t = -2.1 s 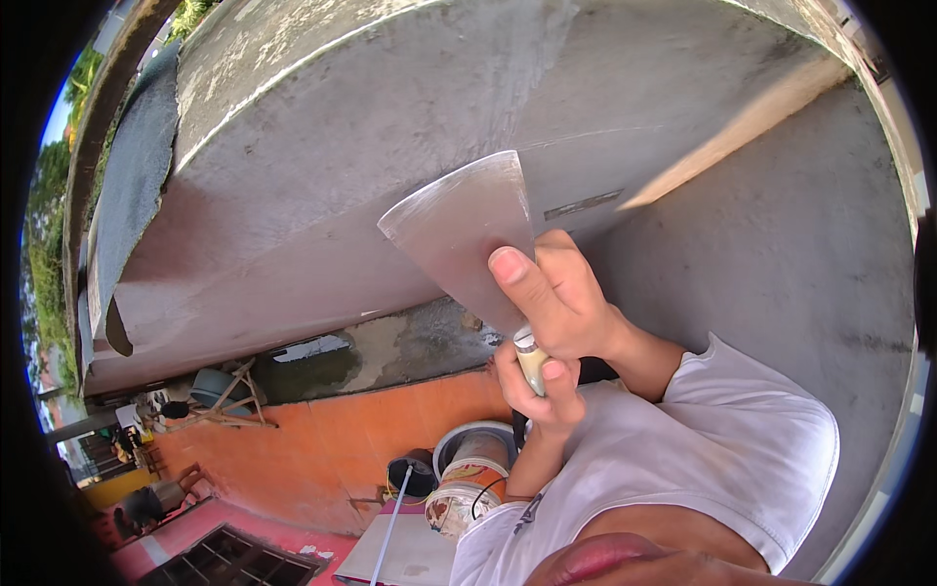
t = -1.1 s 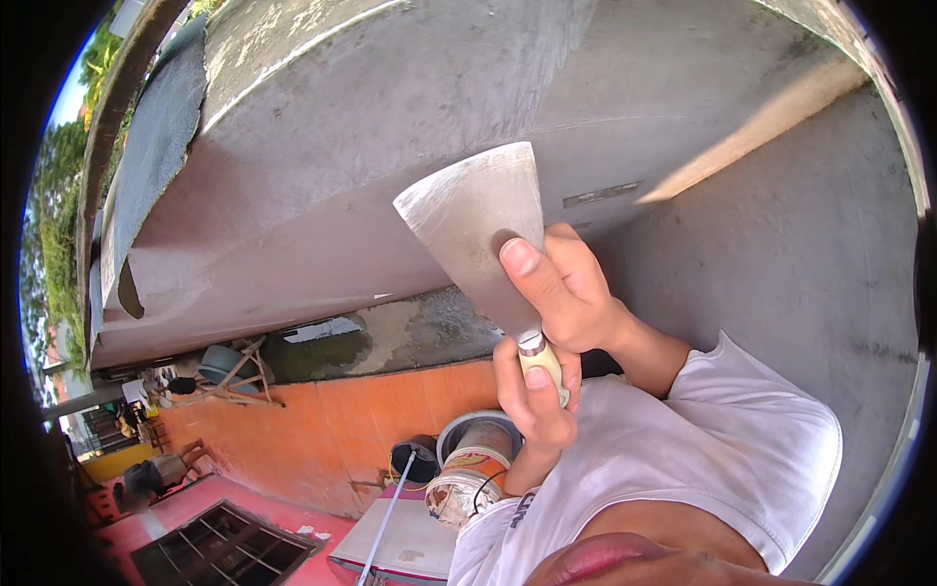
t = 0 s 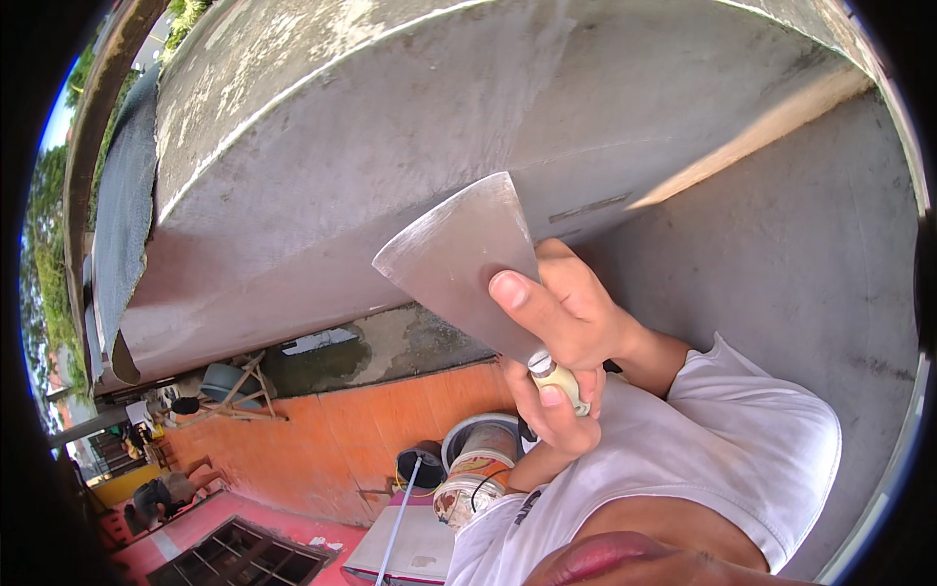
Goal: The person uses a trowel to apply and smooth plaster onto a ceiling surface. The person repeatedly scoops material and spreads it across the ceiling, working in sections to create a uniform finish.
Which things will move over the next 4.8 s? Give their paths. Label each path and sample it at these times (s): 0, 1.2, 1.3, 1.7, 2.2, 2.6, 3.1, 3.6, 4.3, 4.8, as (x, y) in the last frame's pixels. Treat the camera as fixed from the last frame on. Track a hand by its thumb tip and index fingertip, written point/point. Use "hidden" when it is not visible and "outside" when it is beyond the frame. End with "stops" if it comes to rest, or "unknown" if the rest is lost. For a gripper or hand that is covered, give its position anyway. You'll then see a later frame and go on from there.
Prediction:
metal putty knife with cream handle: (483, 290) (467, 283) (458, 276) (463, 285) (460, 287) (468, 291) (472, 287) (486, 265) (469, 292) (459, 293)
left hand: (542, 384)/(533, 341) (514, 384)/(521, 339) (507, 386)/(518, 338) (508, 393)/(512, 342) (503, 398)/(507, 346) (510, 393)/(505, 343) (522, 406)/(524, 349) (537, 372)/(536, 325) (515, 389)/(509, 343) (510, 394)/(500, 344)
right hand: (494, 281)/(514, 319) (480, 267)/(490, 320) (473, 266)/(487, 319) (483, 263)/(474, 328) (480, 261)/(485, 328) (485, 266)/(475, 331) (488, 268)/(484, 333) (491, 248)/(498, 308) (488, 285)/(475, 326) (483, 270)/(471, 330)

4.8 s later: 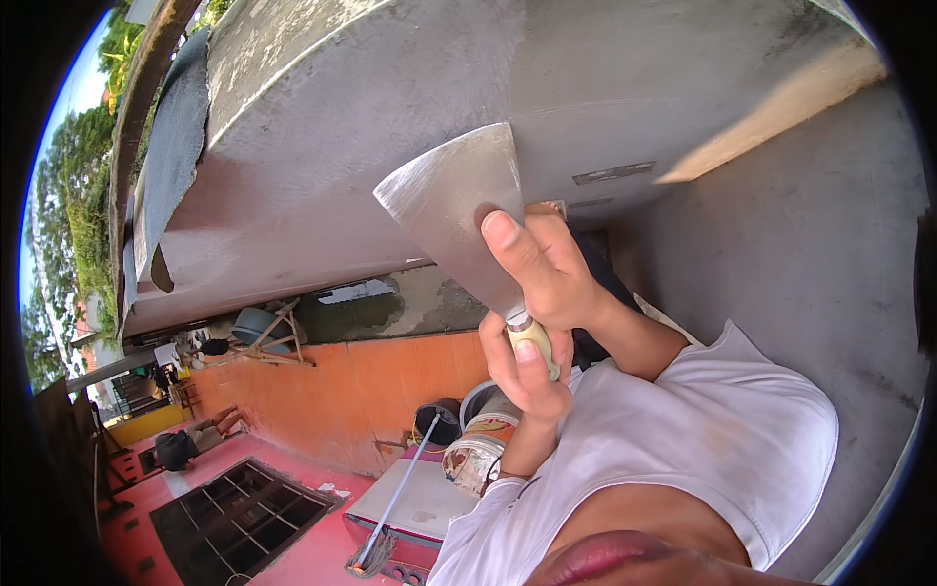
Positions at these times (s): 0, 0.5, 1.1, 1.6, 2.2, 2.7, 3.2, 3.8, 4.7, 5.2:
metal putty knife with cream handle: (477, 239) (486, 237) (491, 233) (467, 222) (470, 196) (465, 230) (470, 218) (485, 205) (534, 182) (494, 243)
left hand: (516, 342)/(516, 296) (525, 339)/(526, 294) (524, 349)/(525, 296) (505, 352)/(486, 290) (516, 341)/(511, 281) (503, 365)/(504, 297) (511, 362)/(516, 294) (518, 359)/(520, 283) (554, 326)/(584, 239) (523, 323)/(535, 274)
right hand: (495, 214)/(485, 275) (495, 210)/(500, 276) (505, 208)/(492, 277) (482, 212)/(484, 278) (497, 181)/(488, 266) (493, 202)/(491, 283) (492, 188)/(507, 276) (511, 164)/(516, 259) (550, 112)/(502, 187) (487, 215)/(492, 262)

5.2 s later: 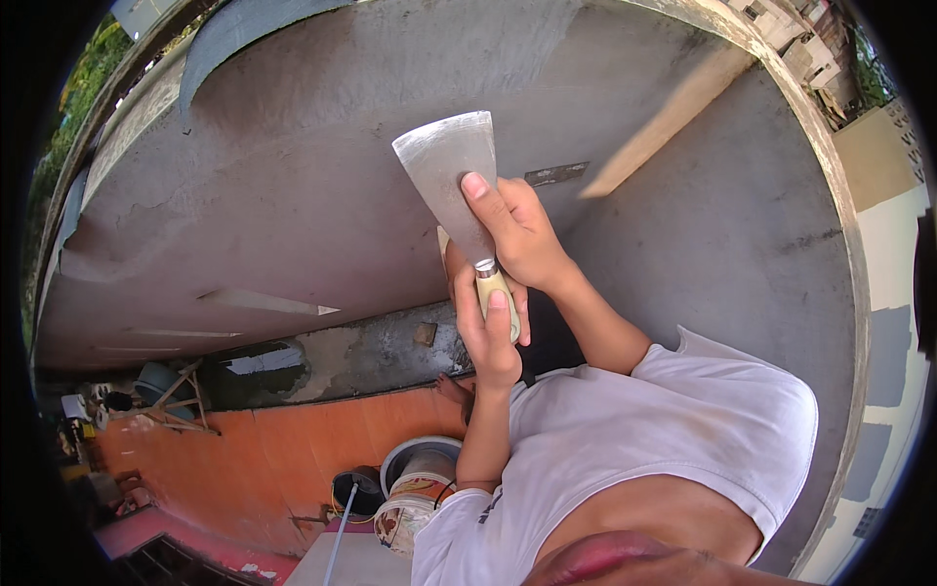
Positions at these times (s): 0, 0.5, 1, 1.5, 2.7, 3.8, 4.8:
metal putty knife with cream handle: (466, 212) (496, 193) (504, 186) (472, 195) (482, 168) (450, 248) (493, 225)
left hand: (490, 292)/(493, 254) (521, 276)/(523, 237) (533, 270)/(526, 232) (507, 290)/(506, 267) (521, 274)/(488, 242) (479, 328)/(470, 282) (513, 315)/(491, 266)
right hand: (474, 172)/(462, 232) (522, 148)/(491, 186) (525, 134)/(492, 179) (501, 157)/(495, 212) (529, 120)/(506, 186) (466, 216)/(467, 252) (505, 199)/(479, 209)

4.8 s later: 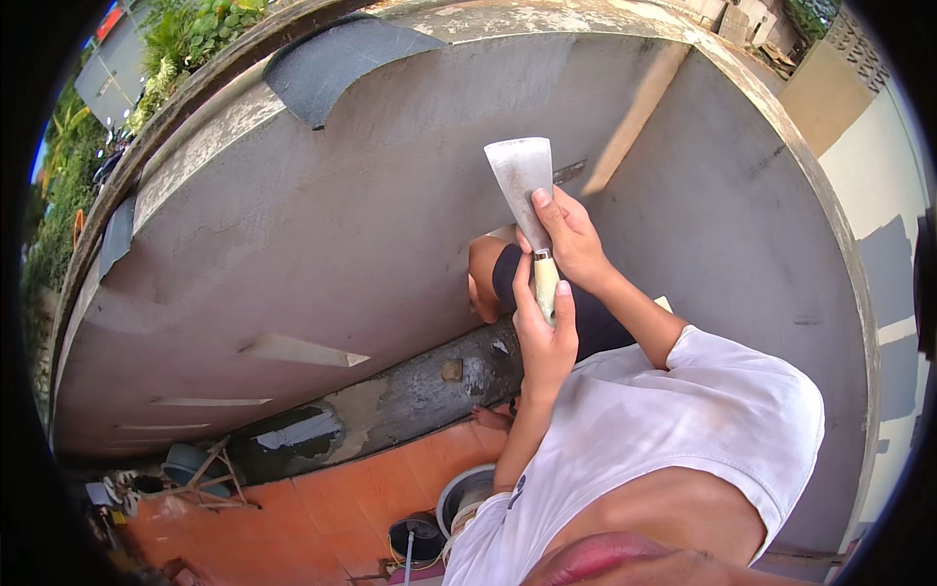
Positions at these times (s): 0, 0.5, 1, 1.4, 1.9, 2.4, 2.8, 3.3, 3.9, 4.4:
metal putty knife with cream handle: (530, 217) (525, 188) (513, 192) (506, 174) (519, 168) (524, 141) (532, 134) (534, 130) (544, 171) (540, 238)
left hand: (561, 285)/(531, 254) (571, 263)/(532, 245) (568, 271)/(525, 259) (562, 271)/(516, 261) (575, 260)/(525, 246) (578, 244)/(530, 231) (583, 232)/(540, 215) (577, 223)/(531, 202) (488, 366)/(486, 358) (468, 371)/(465, 361)
right hand: (539, 191)/(516, 207) (541, 163)/(514, 183) (538, 162)/(504, 178) (537, 146)/(498, 169) (547, 139)/(513, 162) (557, 104)/(515, 135) (564, 100)/(531, 134) (565, 94)/(526, 122) (557, 147)/(556, 203) (541, 209)/(542, 248)

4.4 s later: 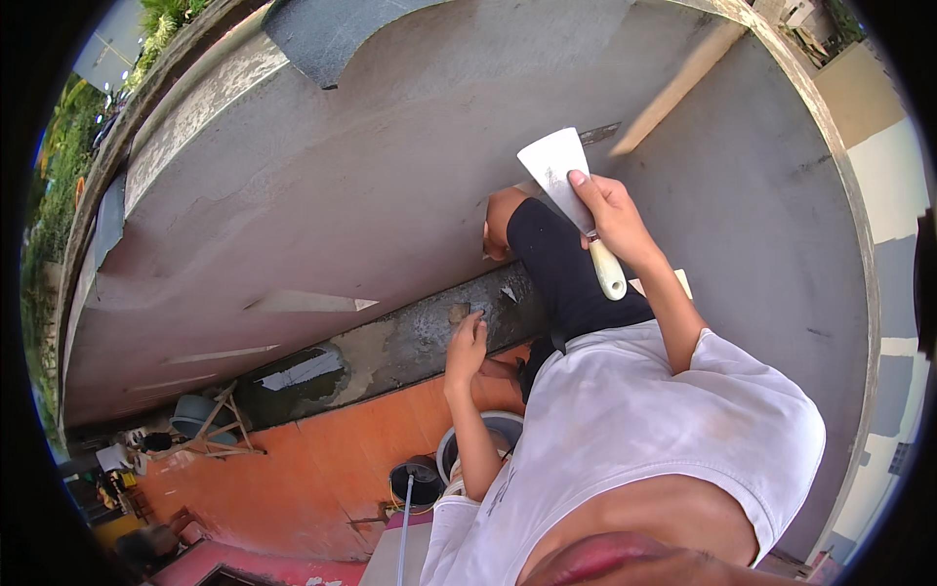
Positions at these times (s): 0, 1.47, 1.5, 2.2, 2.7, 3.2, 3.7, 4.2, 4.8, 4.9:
metal putty knife with cream handle: (572, 201) hidden hidden (550, 325) (410, 351) (288, 439) (259, 459) (264, 475) (254, 445) (256, 440)
left hand: (481, 324)/(479, 313) (448, 426)/(446, 420) (447, 424)/(446, 419) (452, 478)/(448, 477) (455, 490)/(453, 485) (313, 476)/(292, 470) (257, 447)/(239, 432) (267, 480)/(260, 467) (264, 448)/(260, 448) (269, 448)/(264, 447)
right hand: (576, 171)/(572, 211) (600, 323)/(593, 325) (604, 327)/(598, 327) (562, 333)/(566, 334) (410, 361)/(420, 361) (298, 445)/(305, 446) (247, 454)/(257, 461) (426, 470)/(424, 469) (422, 468)/(415, 467) (418, 459)/(416, 457)

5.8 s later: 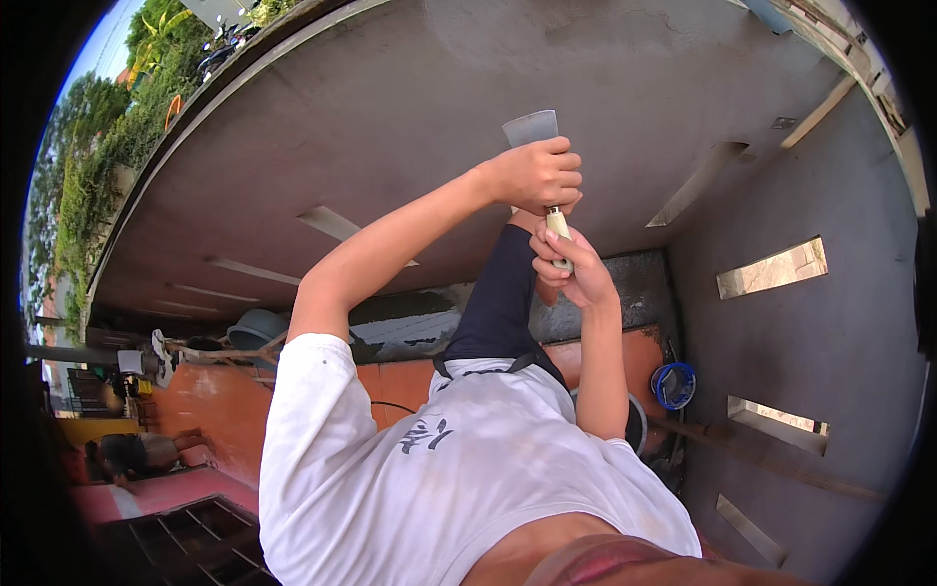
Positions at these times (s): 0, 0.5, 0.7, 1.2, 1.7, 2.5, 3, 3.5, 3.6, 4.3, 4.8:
metal putty knife with cream handle: (543, 171) (532, 119) (537, 116) (536, 115) (545, 116) (534, 107) (545, 111) (524, 111) (524, 110) (525, 113) (509, 114)
left hand: (568, 201)/(556, 194) (545, 151)/(536, 141) (554, 141)/(541, 136) (558, 138)/(541, 136) (567, 136)/(549, 135) (559, 123)/(540, 126) (563, 137)/(549, 134) (542, 135)/(529, 133) (544, 133)/(528, 132) (538, 134)/(523, 133) (515, 146)/(505, 139)
right hand: (553, 225)/(548, 243) (550, 151)/(538, 187) (558, 150)/(549, 187) (558, 156)/(554, 194) (568, 157)/(564, 195) (565, 146)/(563, 186) (571, 146)/(568, 188) (551, 148)/(547, 189) (550, 147)/(546, 188) (543, 153)/(536, 193) (523, 157)/(510, 196)

